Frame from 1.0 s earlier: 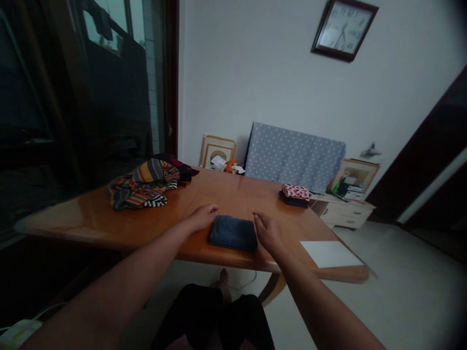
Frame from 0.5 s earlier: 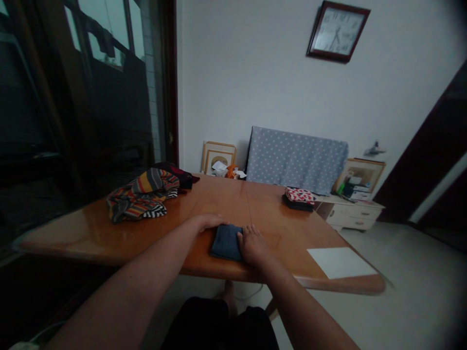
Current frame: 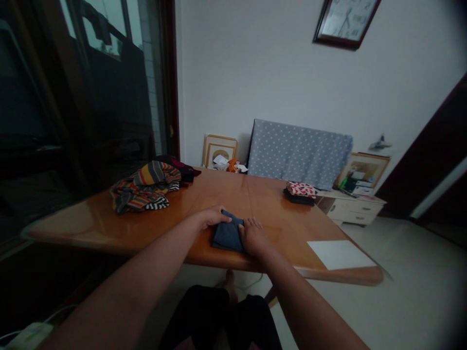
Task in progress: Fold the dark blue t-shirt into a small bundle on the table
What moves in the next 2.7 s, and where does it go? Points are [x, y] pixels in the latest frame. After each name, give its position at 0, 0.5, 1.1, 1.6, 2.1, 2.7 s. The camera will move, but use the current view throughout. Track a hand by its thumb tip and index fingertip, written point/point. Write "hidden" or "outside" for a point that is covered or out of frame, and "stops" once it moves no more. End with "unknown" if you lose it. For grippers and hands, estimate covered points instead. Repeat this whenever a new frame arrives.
folded dark blue t-shirt: [233, 234] [233, 235] [232, 236] [238, 235] [242, 235] [246, 235]
left hand: [233, 222]/[229, 218] [225, 215]/[223, 216] [231, 230]/[229, 218] [232, 225]/[230, 214] [248, 235]/[240, 220] [248, 237]/[239, 222]
right hand: [241, 226]/[242, 222] [240, 226]/[243, 223] [239, 227]/[242, 222] [284, 229]/[277, 228] [284, 231]/[276, 227] [259, 253]/[255, 235]

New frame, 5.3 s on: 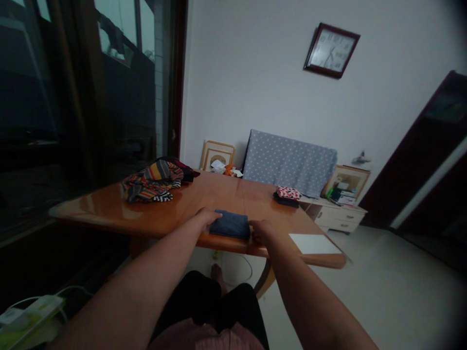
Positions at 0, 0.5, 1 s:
left hand: [223, 217]/[216, 217] [226, 225]/[223, 221] [227, 224]/[226, 217]

